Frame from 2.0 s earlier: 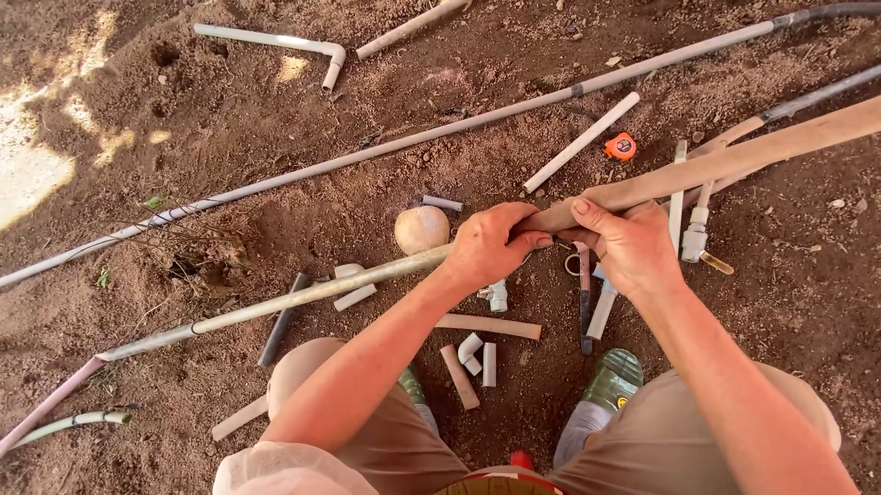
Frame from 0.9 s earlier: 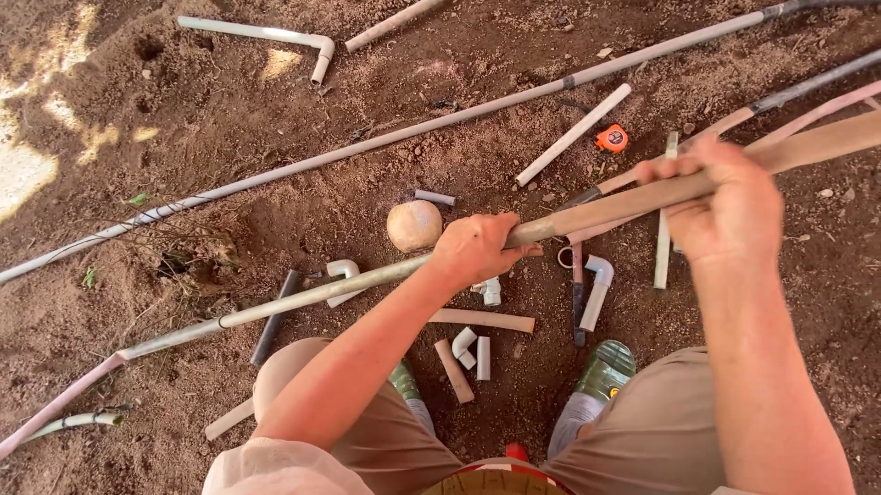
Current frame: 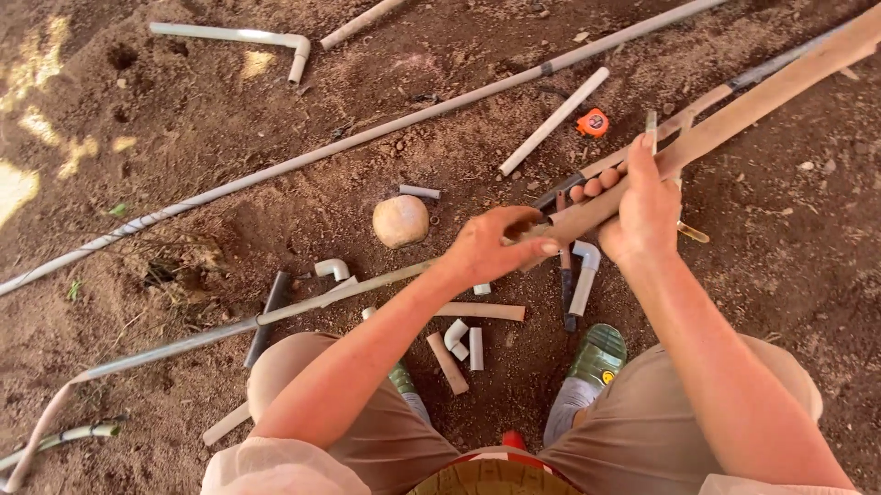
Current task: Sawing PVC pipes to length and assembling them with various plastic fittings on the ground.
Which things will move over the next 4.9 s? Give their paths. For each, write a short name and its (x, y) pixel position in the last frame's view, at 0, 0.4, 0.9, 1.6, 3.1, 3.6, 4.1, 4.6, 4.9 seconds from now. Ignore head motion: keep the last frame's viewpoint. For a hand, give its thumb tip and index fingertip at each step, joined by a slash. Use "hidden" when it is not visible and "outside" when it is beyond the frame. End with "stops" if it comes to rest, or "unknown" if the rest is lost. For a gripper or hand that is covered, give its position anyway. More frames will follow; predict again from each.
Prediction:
long tan plastic pipe: (736, 117) (673, 110) (672, 142) (657, 138) (563, 189) (515, 224) (493, 228) (480, 233) (528, 204)
left hand: (555, 244)/(536, 219) (520, 228)/(512, 207) (497, 225)/(501, 215) (510, 228)/(502, 224) (505, 231)/(499, 217) (520, 234)/(512, 221) (511, 240)/(498, 214) (520, 232)/(508, 211) (504, 243)/(495, 205)
right hand: (654, 129)/(630, 167) (535, 185)/(542, 179) (549, 188)/(554, 174) (510, 209)/(512, 210) (529, 204)/(530, 187) (512, 222)/(518, 216) (552, 194)/(556, 183) (535, 200)/(542, 194) (629, 143)/(636, 132)

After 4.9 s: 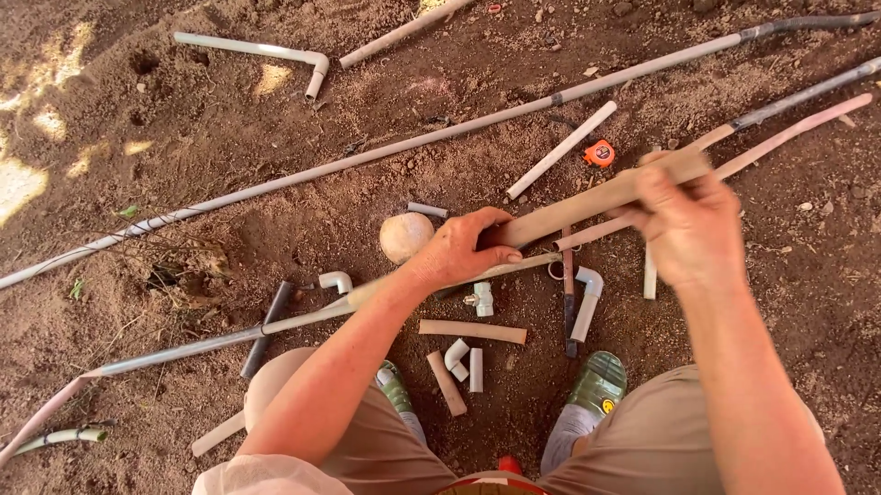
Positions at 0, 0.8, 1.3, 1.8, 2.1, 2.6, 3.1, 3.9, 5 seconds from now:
long tan plastic pipe: (544, 221) (614, 202) (644, 188) (652, 182) (674, 175) (665, 178) (676, 182) (664, 203) (843, 185)
left hand: (517, 258)/(509, 220) (540, 249)/(535, 234) (532, 257)/(519, 225) (538, 255)/(528, 233) (515, 250)/(510, 222) (531, 253)/(521, 234) (513, 251)/(507, 230) (545, 249)/(542, 235) (444, 262)/(442, 255)
right hand: (646, 170)/(653, 159) (535, 230)/(538, 233) (570, 208)/(569, 193) (540, 221)/(540, 217) (601, 192)/(598, 184) (539, 217)/(539, 217) (582, 205)/(584, 193) (597, 220)/(594, 204) (746, 194)/(770, 177)

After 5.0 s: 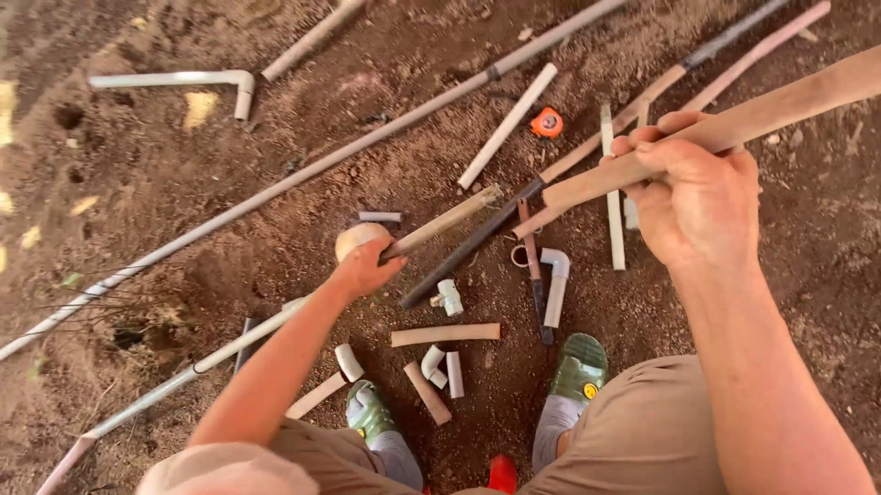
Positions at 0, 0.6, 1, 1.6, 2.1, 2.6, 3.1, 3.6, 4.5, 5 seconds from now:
long tan plastic pipe: (750, 120) (688, 99) (668, 100) (669, 109) (663, 124) (630, 123) (592, 141) (583, 148) (677, 88) hidden
long grey-green jointed pipe with bent pink end: (248, 338) (170, 401) (165, 399) (175, 391) (181, 389) (178, 387) (175, 387) (183, 385) (277, 333) (381, 300)
left hand: (396, 265)/(394, 258) (362, 290)/(362, 264) (366, 288)/(364, 270) (367, 286)/(368, 266) (368, 285)/(370, 262) (373, 286)/(372, 268) (378, 285)/(371, 259) (407, 270)/(397, 237) (404, 283)/(394, 240) (368, 304)/(361, 254)
right hand: (653, 148)/(671, 125) (594, 121)/(609, 102) (579, 125)/(587, 107) (571, 134)/(580, 120) (575, 138)/(581, 126) (544, 147)/(560, 135) (494, 182)/(506, 169) (428, 213)/(441, 211) (509, 155)/(518, 152) (709, 87)/(700, 91)

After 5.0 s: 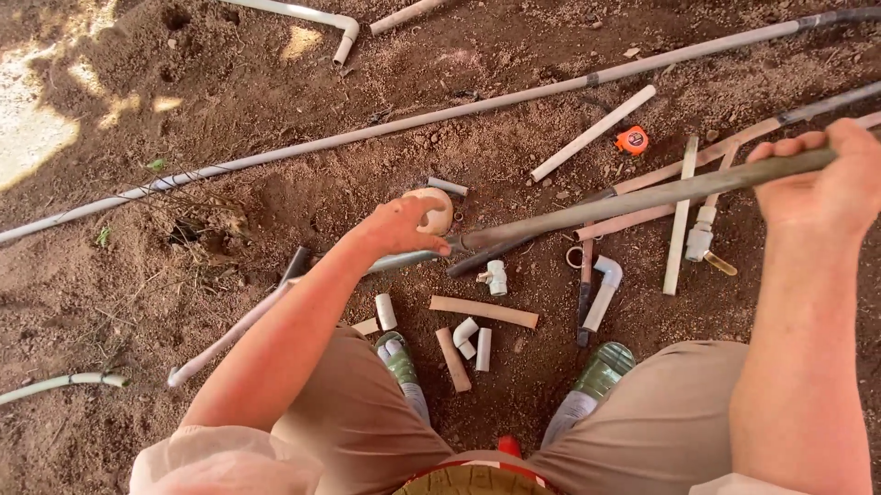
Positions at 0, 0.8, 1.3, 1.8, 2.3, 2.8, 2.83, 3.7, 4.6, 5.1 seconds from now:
long grey-green jointed pipe with bent pink end: (530, 226) (572, 199) (568, 211) (529, 195) (412, 214) (377, 233) (379, 233) (334, 217) (310, 220) (312, 232)
left hand: (449, 251)/(448, 206) (495, 231)/(468, 211) (489, 265)/(474, 249) (451, 238)/(438, 230) (326, 256)/(321, 246) (396, 248)/(384, 239) (402, 248)/(388, 239) (366, 226)/(350, 228) (335, 235)/(322, 233) (331, 254)/(327, 247)
right hand: (852, 127)/(843, 128) (786, 113)/(755, 133) (764, 115)/(751, 140) (706, 115)/(698, 128) outside (848, 125)/(870, 123) (854, 114)/(864, 119) outside outside (814, 95)/(803, 108)

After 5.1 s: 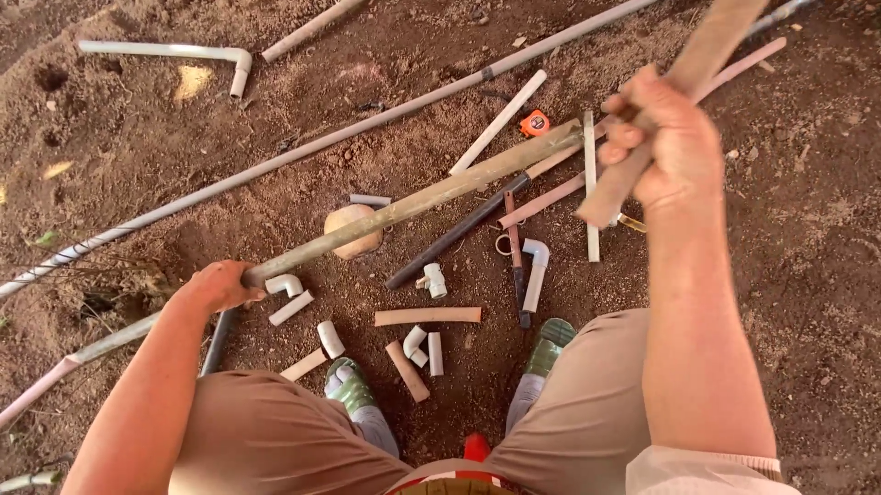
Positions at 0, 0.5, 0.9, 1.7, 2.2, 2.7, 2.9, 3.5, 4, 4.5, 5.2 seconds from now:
long tan plastic pipe: (695, 62) (639, 15) (761, 90) (720, 87) (713, 87) (674, 90) (656, 99) (648, 130) (567, 114) (572, 114) hidden
long grey-green jointed pipe with bent pink end: (241, 281) (214, 294) (210, 301) (210, 302) (215, 302) (208, 300) (210, 302) (207, 302) (201, 303) (242, 275) (357, 239)
left hand: (265, 299)/(261, 292) (389, 228)/(383, 207) (389, 236)/(383, 215) (394, 237)/(392, 216) (399, 240)/(396, 218) (397, 234)/(393, 212) (398, 237)/(394, 219) (411, 241)/(382, 242) (396, 220)/(383, 212) (333, 264)/(320, 251) (427, 230)/(417, 176)
right hand: (641, 68)/(637, 81) (557, 84)/(569, 97) (696, 63)/(671, 92) (663, 65)/(631, 94) (659, 70)/(640, 90) (598, 81)/(580, 106) (552, 105)/(538, 125) (733, 52)/(693, 92) (459, 143)/(475, 149) (543, 111)/(526, 120) (436, 169)/(433, 184)

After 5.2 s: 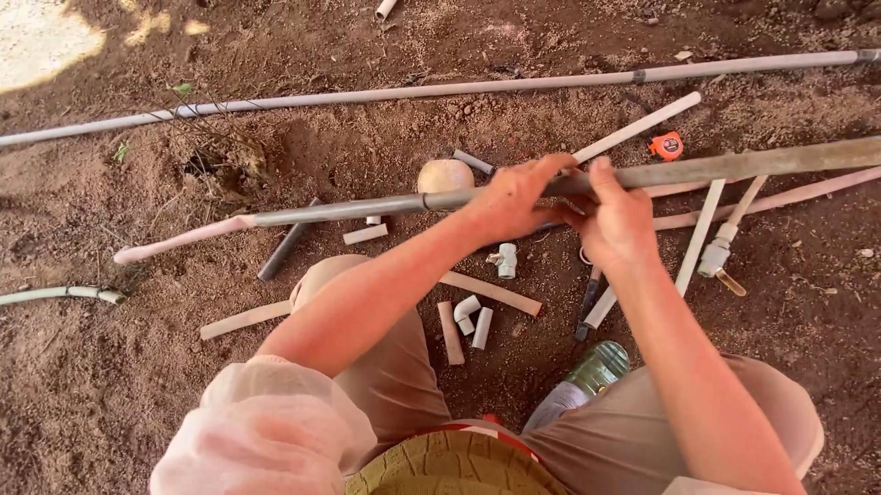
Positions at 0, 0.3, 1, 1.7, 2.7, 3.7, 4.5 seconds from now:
long grey-green jointed pipe with bent pink end: (482, 195) (530, 179) (677, 187) (681, 183) (698, 194) (748, 171) (792, 192)
left hand: (549, 211)/(565, 155) (505, 228)/(512, 163) (524, 230)/(505, 211) (521, 230)/(503, 211) (519, 244)/(514, 225) (498, 208)/(476, 191) (516, 267)/(508, 249)
right hand: (602, 155)/(586, 168) (801, 116)/(767, 122) (855, 120)/(818, 149) (833, 131)/(790, 147) outside (869, 126)/(849, 128) outside

